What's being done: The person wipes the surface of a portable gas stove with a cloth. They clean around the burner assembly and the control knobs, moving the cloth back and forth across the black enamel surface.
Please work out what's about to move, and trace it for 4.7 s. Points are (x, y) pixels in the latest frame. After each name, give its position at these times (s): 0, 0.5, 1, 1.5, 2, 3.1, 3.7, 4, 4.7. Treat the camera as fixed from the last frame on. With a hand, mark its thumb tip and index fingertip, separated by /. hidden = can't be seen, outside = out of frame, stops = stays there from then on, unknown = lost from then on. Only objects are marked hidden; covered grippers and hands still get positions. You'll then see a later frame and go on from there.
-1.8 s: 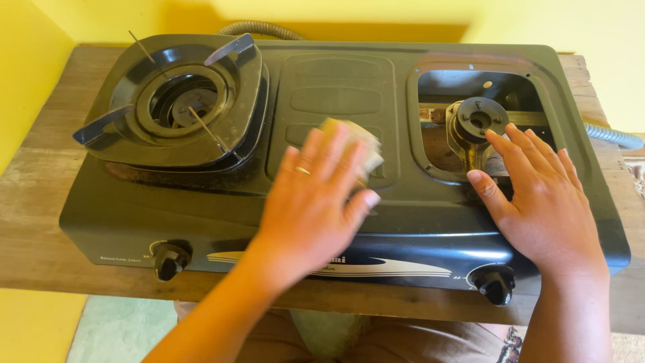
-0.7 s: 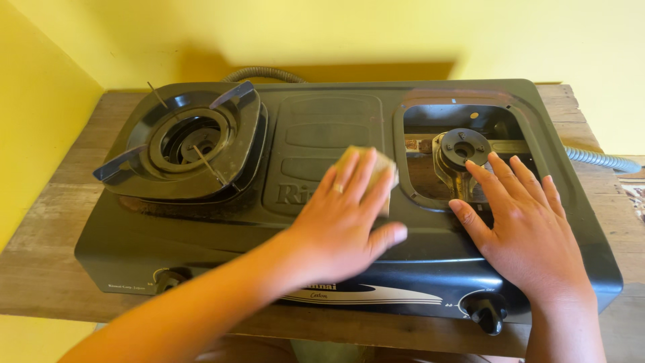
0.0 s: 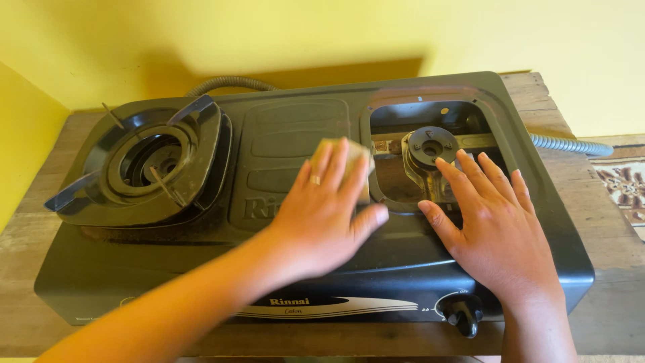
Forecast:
folded yellowish-beige cloth: (341, 169) (337, 92) (491, 85) (412, 83) (433, 87) (347, 128) (344, 91) (355, 177) (526, 222)
left hand: (381, 215)/(362, 155) (339, 110)/(347, 71) (466, 95)/(514, 77) (392, 93)/(437, 83) (419, 94)/(456, 87) (384, 168)/(364, 115) (383, 106)/(359, 72) (383, 236)/(373, 173) (539, 297)/(574, 241)
right hand: (424, 205)/(447, 160) (473, 190)/(499, 143) (481, 186)/(501, 148) (481, 184)/(505, 146) (486, 186)/(505, 150) (511, 174)/(521, 145) (526, 174)/(532, 147) (573, 175)/(563, 142) (585, 237)/(601, 189)

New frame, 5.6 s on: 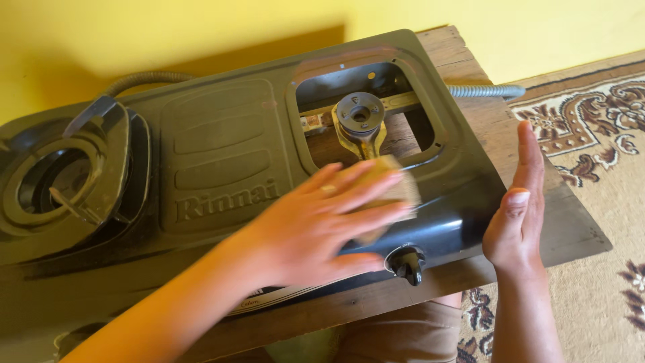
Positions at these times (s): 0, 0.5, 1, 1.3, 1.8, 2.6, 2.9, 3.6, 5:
folded yellowish-beige cloth: (381, 196) (444, 170) (452, 182) (393, 190) (434, 177) (436, 127) (416, 81) (402, 52) (387, 181)
left hand: (378, 270)/(404, 206) (467, 237)/(481, 177) (476, 245)/(485, 187) (401, 253)/(420, 195) (454, 248)/(467, 185) (314, 153)/(309, 97) (269, 118)/(262, 87) (264, 114)/(264, 88) (285, 133)/(280, 89)
right hand: (521, 195)/(527, 125) (510, 190)/(513, 124) (518, 196)/(527, 121) (517, 197)/(522, 125) (529, 193)/(524, 124) (423, 143)/(430, 93) (425, 96)/(408, 56) (401, 69)/(386, 35) (370, 217)/(374, 160)

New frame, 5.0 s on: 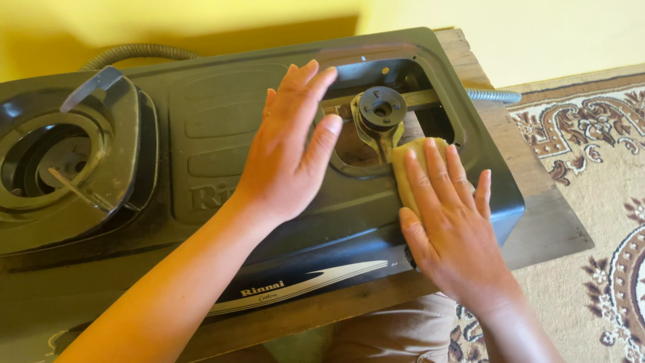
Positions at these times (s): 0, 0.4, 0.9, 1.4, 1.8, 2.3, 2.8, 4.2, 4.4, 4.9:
folded yellowish-beige cloth: (428, 176) (445, 164) (435, 178) (424, 186) (442, 177) (411, 194) (301, 206) (304, 216) (302, 174) (293, 142)
left hand: (337, 118)/(332, 69) (494, 205)/(467, 140) (437, 227)/(455, 158) (455, 221)/(493, 181) (470, 215)/(509, 177) (429, 236)/(474, 218) (322, 234)/(352, 183) (341, 248)/(360, 193) (346, 200)/(342, 148) (341, 156)/(321, 103)
right hand: (408, 213)/(414, 154) (574, 134)/(549, 87) (583, 138)/(524, 89) (578, 138)/(523, 86) (579, 142)/(512, 92) (552, 146)/(502, 97) (457, 158)/(473, 116) (382, 163)/(383, 112) (377, 168)/(382, 115) (376, 169)/(392, 114)

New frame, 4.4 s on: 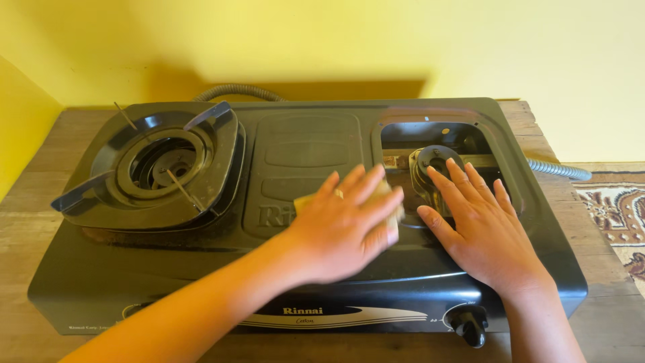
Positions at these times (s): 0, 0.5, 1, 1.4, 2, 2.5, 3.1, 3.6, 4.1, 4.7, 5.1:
folded yellowish-beige cloth: (357, 207) (351, 179) (338, 120) (353, 159) (343, 138) (345, 123) (337, 110) (337, 192) (342, 221) (424, 239) (507, 231)
left hand: (392, 235)/(394, 191) (392, 197)/(380, 150) (371, 121)/(361, 93) (394, 181)/(384, 131) (379, 151)/(361, 109) (392, 135)/(370, 94) (371, 112)/(357, 84) (367, 207)/(372, 168) (376, 245)/(377, 200) (455, 270)/(466, 223) (540, 264)/(558, 224)
right hand: (424, 212)/(434, 168) (423, 214)/(444, 168) (414, 213)/(436, 166) (429, 211)/(454, 161) (417, 212)/(436, 169) (419, 212)/(437, 169) (423, 213)/(442, 173) (469, 215)/(479, 174) (540, 193)/(529, 167) (611, 197)/(566, 160) outside/(593, 162)

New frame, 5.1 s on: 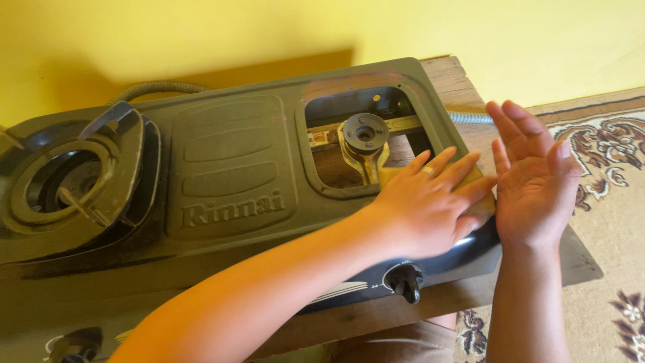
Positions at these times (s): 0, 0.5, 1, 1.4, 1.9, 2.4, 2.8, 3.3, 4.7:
folded yellowish-beige cloth: (443, 192) (428, 205) (344, 228) (355, 241) (294, 268) (287, 270) (279, 282) (289, 261) (271, 102)
left hand: (475, 220)/(490, 177) (453, 235)/(482, 204) (367, 263)/(397, 224) (385, 263)/(401, 216) (322, 298)/(361, 268) (309, 302)/(346, 278) (316, 310)/(337, 290) (306, 298)/(335, 263) (295, 98)/(290, 70)
right hand: (569, 146)/(511, 109) (593, 166)/(528, 122) (438, 170)/(455, 128) (423, 180)/(448, 131) (439, 208)/(442, 177) (450, 213)/(448, 183) (446, 215)/(446, 184) (440, 214)/(440, 183) (392, 178)/(409, 137)

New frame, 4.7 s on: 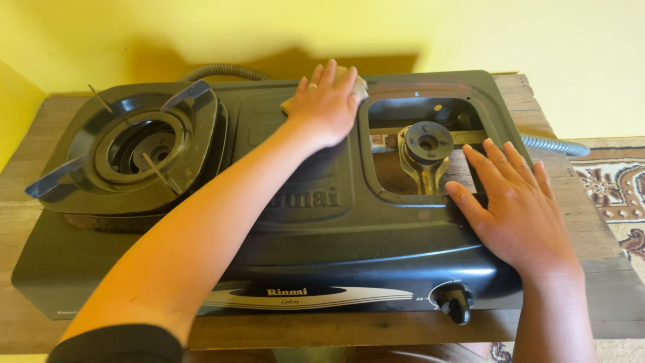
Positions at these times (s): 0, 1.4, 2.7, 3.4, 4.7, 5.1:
folded yellowish-beige cloth: (331, 95) (352, 74) (344, 203) (465, 234) (523, 218) (513, 234)
left hand: (356, 93)/(353, 65) (370, 77)/(376, 54) (372, 230)/(377, 187) (481, 272)/(525, 240) (528, 275)/(548, 279) (494, 291)/(477, 289)
right hand: (451, 185)/(473, 145) (456, 181)/(477, 141) (557, 188)/(548, 159) outside outside outside/(634, 180)

